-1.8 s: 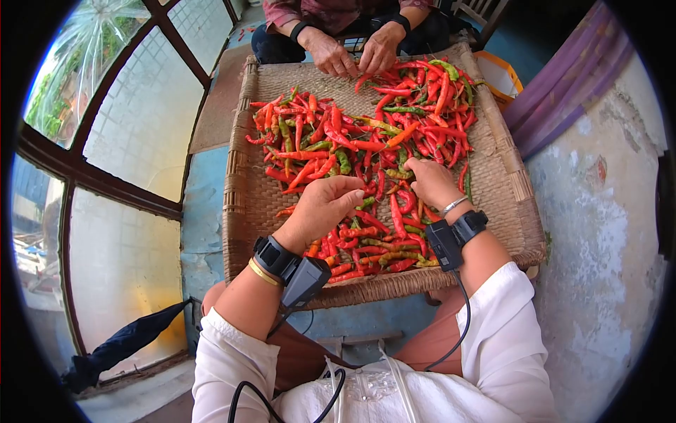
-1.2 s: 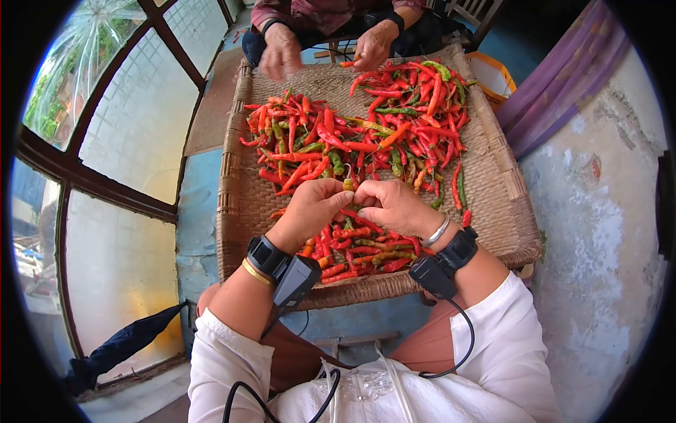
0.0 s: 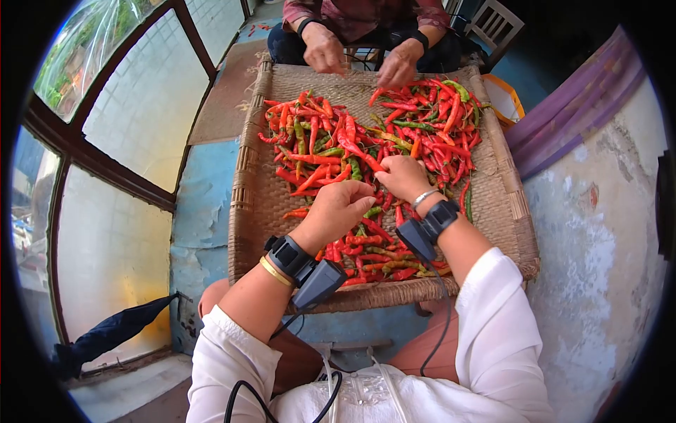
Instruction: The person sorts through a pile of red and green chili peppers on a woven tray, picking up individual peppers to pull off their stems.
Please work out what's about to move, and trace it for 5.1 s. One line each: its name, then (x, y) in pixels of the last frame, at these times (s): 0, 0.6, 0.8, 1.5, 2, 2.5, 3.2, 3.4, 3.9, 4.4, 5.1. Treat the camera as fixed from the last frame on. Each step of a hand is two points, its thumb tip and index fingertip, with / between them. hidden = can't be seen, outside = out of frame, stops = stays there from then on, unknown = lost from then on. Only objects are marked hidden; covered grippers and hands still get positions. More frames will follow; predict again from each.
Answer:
thick red chili pepper: (371, 163) (386, 203) (409, 120) hidden hidden hidden hidden hidden hidden hidden hidden
red chili pepper: hidden hidden hidden (384, 217) (370, 220) (404, 121) hidden hidden hidden hidden hidden
bright red chili pepper: (403, 230) (403, 230) (403, 230) (403, 230) (403, 230) (403, 230) (403, 230) (403, 230) (403, 230) (399, 228) (383, 189)
red chili pepper: hidden hidden hidden hidden hidden hidden hidden hidden (412, 214) (404, 209) (389, 201)
left hand: (371, 202)/(368, 194) (366, 193)/(366, 190) (365, 192)/(365, 188) (371, 208)/(372, 203) (365, 189)/(364, 191) (357, 180)/(358, 179) (374, 205)/(372, 193) (378, 216)/(373, 218) (361, 205)/(356, 200) (365, 213)/(361, 205) (372, 211)/(362, 209)
right hand: (381, 173)/(388, 171) (393, 224)/(396, 226) (421, 126)/(413, 132) (381, 211)/(379, 210) (369, 220)/(371, 224) (409, 159)/(405, 151) (391, 216)/(391, 216) (399, 195)/(396, 199) (410, 190)/(409, 174) (415, 227)/(415, 220) (386, 210)/(382, 206)

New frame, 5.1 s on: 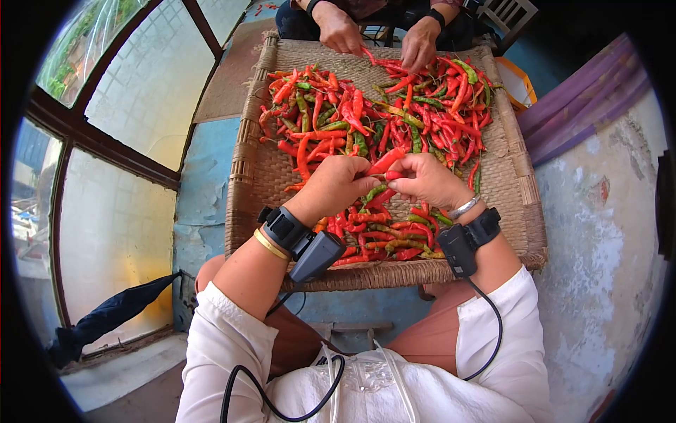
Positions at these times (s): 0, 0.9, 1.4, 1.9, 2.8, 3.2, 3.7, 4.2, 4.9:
left hand: (376, 185)/(365, 183) (377, 179)/(374, 182) (346, 167)/(341, 159) (339, 190)/(340, 182) (346, 195)/(340, 187) (341, 195)/(339, 188) (352, 185)/(353, 177) (339, 181)/(339, 174) (346, 194)/(347, 186)
right hand: (391, 185)/(386, 180) (380, 169)/(375, 170) (442, 125)/(434, 122) (442, 152)/(428, 148) (455, 111)/(446, 108) (391, 164)/(383, 161) (391, 175)/(388, 176) (420, 135)/(412, 127) (401, 158)/(403, 163)

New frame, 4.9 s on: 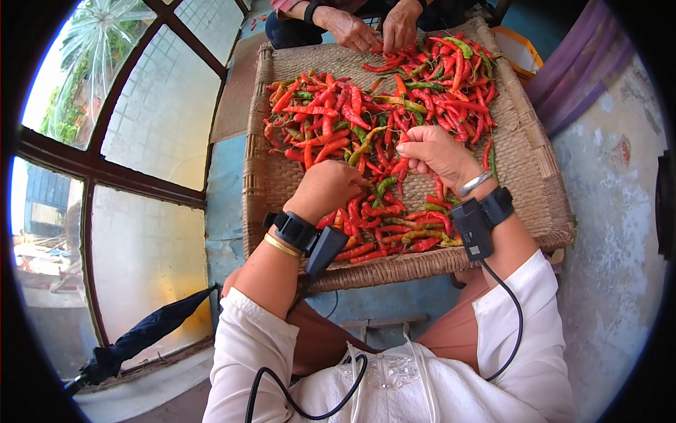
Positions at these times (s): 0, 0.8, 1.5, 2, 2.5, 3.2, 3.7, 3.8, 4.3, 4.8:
olive-green chili pepper: hidden hidden hidden hidden (356, 143) (415, 91) hidden hidden hidden hidden
long red chili pepper: hidden hidden hidden hidden hidden (382, 160) (382, 160) (381, 164) (371, 150) (408, 86)
left hand: (354, 192)/(354, 183) (358, 192)/(357, 180) (379, 193)/(380, 188) (364, 180)/(363, 170) (365, 161)/(366, 167) (366, 189)/(366, 181) (376, 209)/(379, 192) (378, 204)/(379, 190) (372, 160)/(375, 164) (360, 171)/(357, 157)
right hand: (399, 147)/(403, 153) (384, 164)/(381, 168) (387, 160)/(380, 153) (388, 174)/(382, 163) (370, 183)/(364, 179) (428, 98)/(420, 102) (386, 183)/(386, 168) (386, 187)/(387, 175) (381, 149)/(378, 150) (434, 99)/(425, 99)

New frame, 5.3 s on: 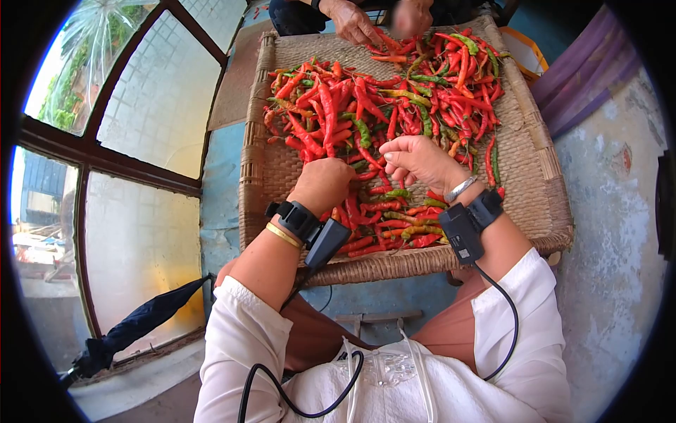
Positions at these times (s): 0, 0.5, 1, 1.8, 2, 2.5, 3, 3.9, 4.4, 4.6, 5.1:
brownish chili pepper: hidden (381, 161) (402, 131) hidden hidden hidden hidden hidden hidden hidden hidden
olive-brown chili pepper: hidden hidden hidden hidden hidden (372, 150) (399, 114) hidden hidden hidden hidden
green chili pepper: (397, 194) (397, 194) (397, 194) (397, 194) (397, 194) (397, 194) (397, 194) (390, 167) (424, 76) stops
left hand: (343, 192)/(352, 176) (378, 175)/(376, 159) (363, 170)/(360, 169) (371, 200)/(376, 186) (368, 205)/(375, 190) (374, 158)/(377, 154) (356, 143)/(357, 142) (369, 167)/(372, 164) (327, 147)/(315, 128) (328, 157)/(318, 141) (376, 174)/(366, 161)
right hand: (386, 157)/(382, 154) (379, 164)/(377, 168) (415, 127)/(408, 119) (417, 113)/(411, 111) (395, 168)/(391, 161) (382, 153)/(371, 159) (402, 138)/(402, 145) (400, 178)/(400, 178) (392, 151)/(387, 149) (387, 162)/(382, 160) (376, 167)/(374, 165)

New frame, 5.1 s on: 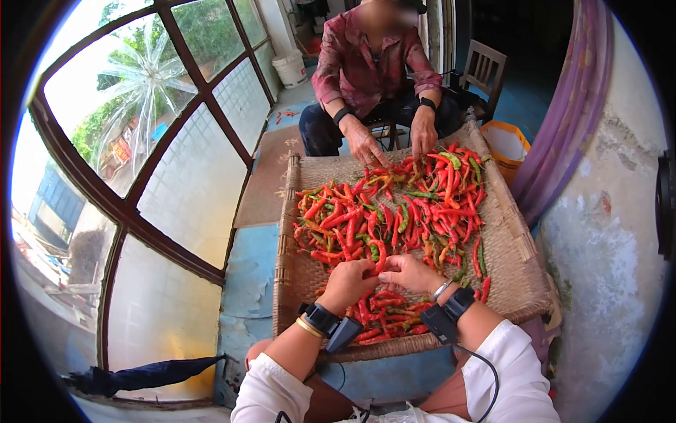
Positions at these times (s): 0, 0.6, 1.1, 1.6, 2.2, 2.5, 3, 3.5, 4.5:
curved red chili pepper: (379, 257) (397, 238) hidden hidden hidden hidden hidden hidden hidden
long red chili pepper: hidden hidden hidden hidden hidden (389, 288) (400, 250) (395, 254) (396, 239)
left hand: (380, 280)/(373, 271) (373, 268)/(371, 262) (380, 275)/(380, 269) (366, 277)/(362, 257) (359, 275)/(354, 268) (382, 283)/(378, 280) (390, 282)/(393, 272) (383, 275)/(381, 279) (380, 276)/(377, 266)
right hand: (380, 276)/(379, 273) (422, 224)/(414, 227) (387, 286)/(382, 277) (426, 224)/(421, 221) (387, 269)/(384, 268) (384, 264)/(381, 269) (405, 237)/(403, 244) (409, 234)/(405, 237) (412, 230)/(407, 231)

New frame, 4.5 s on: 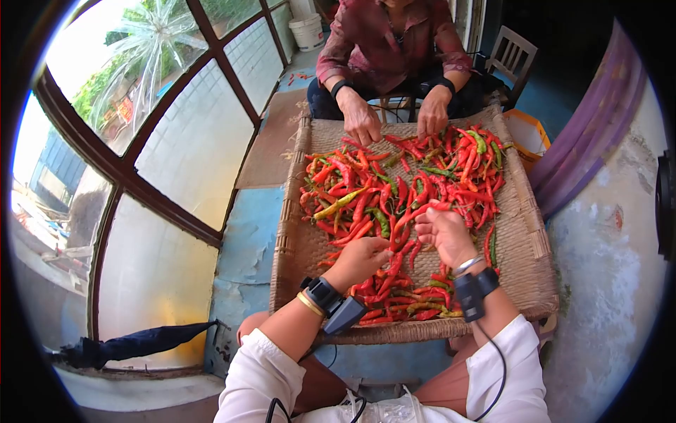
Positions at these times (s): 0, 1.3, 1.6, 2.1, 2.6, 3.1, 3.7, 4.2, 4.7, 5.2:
long red chili pepper: hidden (394, 247) (412, 225) (428, 203) hidden hidden hidden hidden hidden hidden
left hand: (391, 254)/(388, 243) (394, 250)/(395, 235) (386, 243)/(386, 234) (381, 232)/(378, 217) (380, 258)/(383, 239) (382, 265)/(383, 251) (368, 219)/(376, 221) (374, 251)/(371, 239) (373, 258)/(368, 249) (377, 264)/(376, 253)
right hand: (431, 209)/(423, 209) (403, 237)/(397, 237) (440, 205)/(432, 206) (461, 194)/(453, 192) (403, 240)/(397, 233) (395, 256)/(389, 242) (397, 246)/(395, 245) (405, 234)/(399, 230) (390, 265)/(396, 275) (390, 264)/(390, 267)

